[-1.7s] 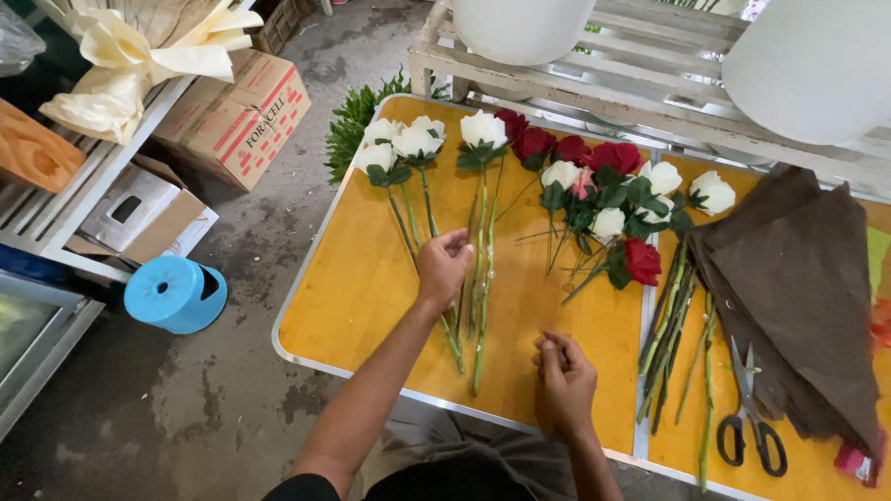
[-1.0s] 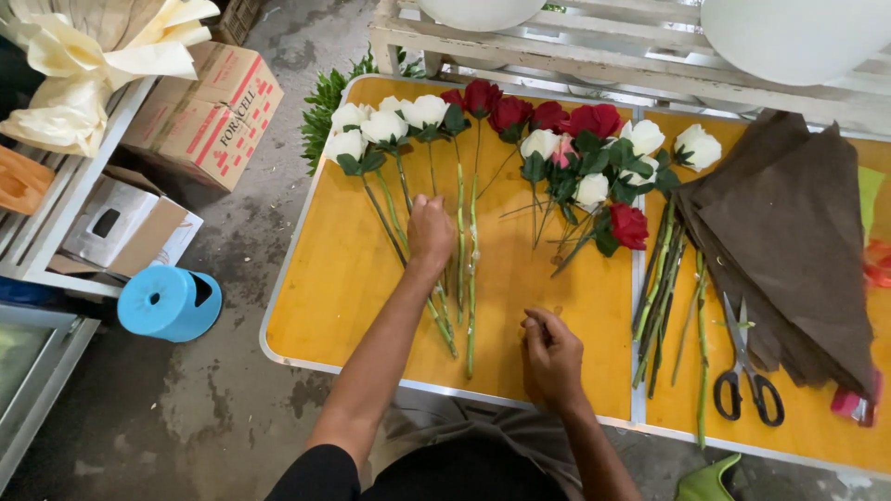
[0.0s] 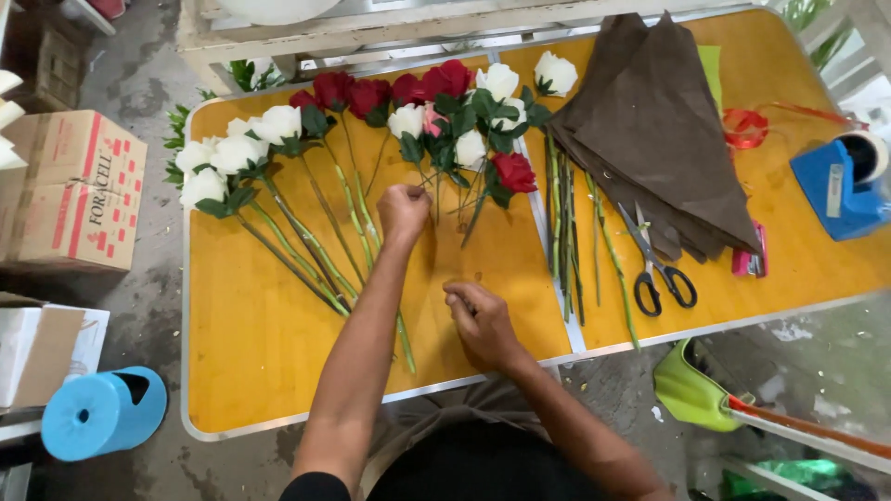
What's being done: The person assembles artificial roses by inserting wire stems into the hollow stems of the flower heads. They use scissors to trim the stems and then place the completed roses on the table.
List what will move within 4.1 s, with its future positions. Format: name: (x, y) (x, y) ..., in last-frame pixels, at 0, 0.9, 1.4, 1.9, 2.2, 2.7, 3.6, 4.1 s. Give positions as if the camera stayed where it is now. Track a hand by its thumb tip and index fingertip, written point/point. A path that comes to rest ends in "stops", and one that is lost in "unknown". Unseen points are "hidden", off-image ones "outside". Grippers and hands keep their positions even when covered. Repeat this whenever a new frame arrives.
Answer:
white rose on wire: (406, 128) (382, 251) (386, 232) (414, 193) (459, 214) (668, 212) (611, 179) (516, 187)
dark hollow stem: hidden (555, 194) (523, 241) (409, 313) (418, 300) (411, 349) stops
left hand: (430, 195)/(427, 191) (426, 334)/(428, 324) (430, 323)/(433, 313) (427, 294)/(430, 290) (438, 310)/(441, 301) (418, 350)/(423, 321) stops
right hand: (451, 294)/(444, 287) (544, 216)/(549, 207) (521, 263)/(525, 246) (452, 309)/(443, 300) (444, 299)/(439, 292) (498, 271)/(500, 267) (468, 277)/(474, 275) (437, 295)/(447, 301)

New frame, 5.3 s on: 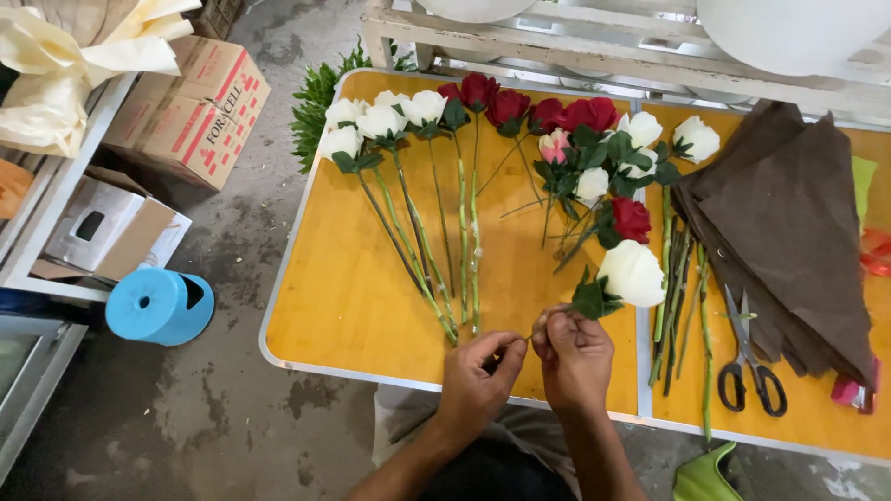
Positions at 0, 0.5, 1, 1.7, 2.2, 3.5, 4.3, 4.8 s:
white rose on wire: (625, 277) (646, 317) (632, 319) (619, 306) (607, 306) (700, 343) (594, 199) (411, 79)
dark hollow stem: (498, 356) hidden hidden hidden hidden hidden (540, 344) (443, 236)
left hand: (523, 344)/(526, 348) (537, 384)/(539, 394) (529, 380)/(529, 395) (527, 363)/(527, 376) (524, 362)/(525, 378) (604, 383)/(596, 403) (539, 336)/(553, 334) (443, 200)/(439, 195)
right hand: (554, 315)/(552, 319) (566, 352)/(565, 364) (552, 353)/(550, 364) (550, 332)/(548, 345) (539, 339)/(541, 351) (623, 357)/(620, 364) (585, 258)/(574, 254) (549, 304)/(544, 296)

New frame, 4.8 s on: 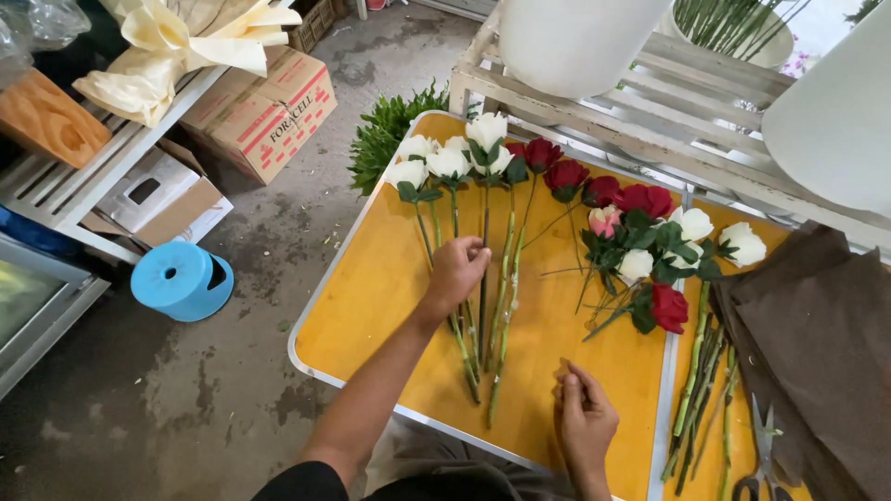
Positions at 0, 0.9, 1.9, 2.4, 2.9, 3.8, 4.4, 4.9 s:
dark hollow stem: (483, 285) (481, 262) stops
white rose on wire: (635, 267) (635, 267) (617, 278) (535, 312) (526, 322) (561, 341) (586, 338) (723, 342)
green hollow stem: hidden (714, 363) (714, 363) (714, 363) (714, 363) (650, 381) (535, 427) (523, 380)
left hand: (491, 252)/(487, 246) (493, 297)/(490, 286) (502, 353)/(507, 346) (568, 356)/(581, 356) (533, 353)/(540, 386) (548, 383)/(549, 380) (565, 372)/(567, 372) (540, 355)/(539, 317)
right hand: (574, 377)/(569, 366) (562, 364)/(559, 353) (701, 325)/(699, 323) (559, 393)/(560, 397) (612, 395)/(606, 396) (646, 388)/(650, 386) (547, 398)/(547, 388) (619, 384)/(622, 378)

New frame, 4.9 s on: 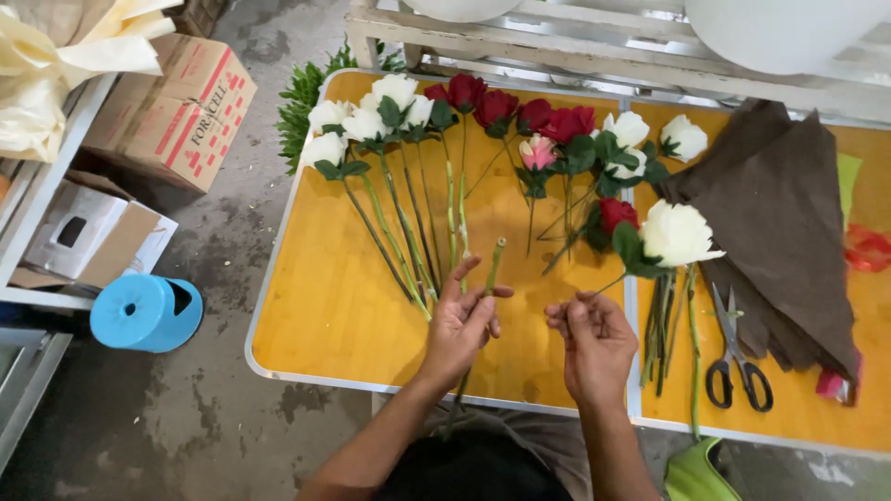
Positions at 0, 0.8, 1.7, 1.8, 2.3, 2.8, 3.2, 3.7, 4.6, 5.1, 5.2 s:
white rose on wire: (670, 239) (720, 261) (694, 239) (693, 240) (697, 246) (710, 253) (684, 245) (677, 243) (681, 250) (656, 257) (653, 254)
green hollow stem: (477, 327) (525, 351) (523, 350) (523, 350) (523, 350) (522, 350) (524, 346) (527, 352) (525, 344) (519, 342) (518, 338)
left hand: (491, 298)/(483, 261) (525, 362)/(536, 341) (523, 364)/(533, 342) (523, 364)/(532, 342) (525, 364)/(534, 342) (524, 363)/(528, 339) (523, 362)/(526, 339) (528, 365)/(533, 342) (530, 356)/(530, 338) (523, 352)/(524, 336) (520, 348)/(523, 336)
right hand: (575, 305)/(577, 299) (595, 299)/(600, 297) (596, 306)/(594, 296) (594, 308)/(593, 297) (587, 310)/(589, 302) (585, 314)/(585, 314) (576, 313)/(578, 314) (576, 318)/(574, 323) (608, 297)/(603, 300) (587, 300)/(584, 302) (583, 300)/(582, 302)

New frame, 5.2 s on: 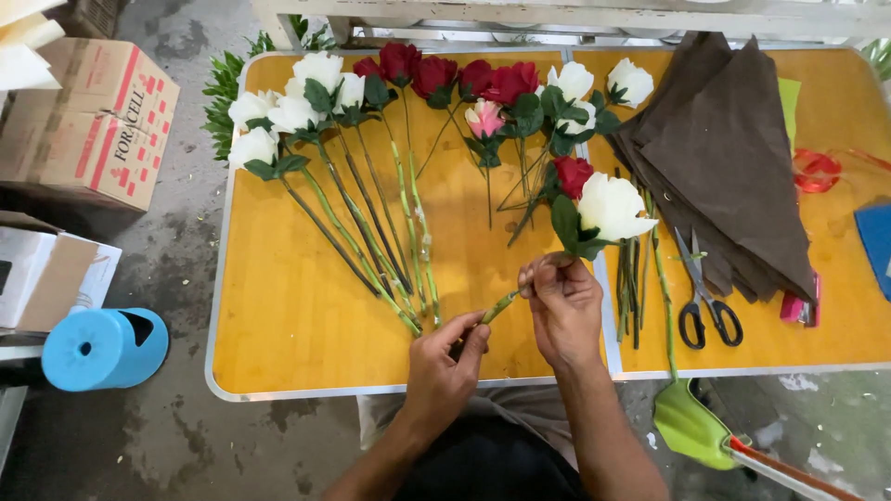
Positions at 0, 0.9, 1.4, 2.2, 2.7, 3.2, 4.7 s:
white rose on wire: (607, 212) (584, 216) (616, 201) (528, 209) (379, 141) (261, 73) (287, 88)
green hollow stem: (483, 320) (482, 321) (492, 315) (462, 319) (412, 293) (356, 226) (378, 236)
white rose on wire: (569, 81) (569, 81) (569, 81) (569, 81) (569, 81) (569, 81) (664, 87)
left hand: (487, 330)/(489, 316) (486, 331)/(487, 316) (499, 324)/(501, 298) (471, 324)/(474, 301) (407, 267)/(409, 253) (341, 182)/(330, 175) (379, 242)/(367, 224)
right hand: (543, 271)/(543, 273) (537, 265)/(536, 271) (560, 257)/(552, 258) (500, 257)/(505, 266) (479, 237)/(469, 230) (496, 288)/(491, 280) (607, 180)/(607, 164)

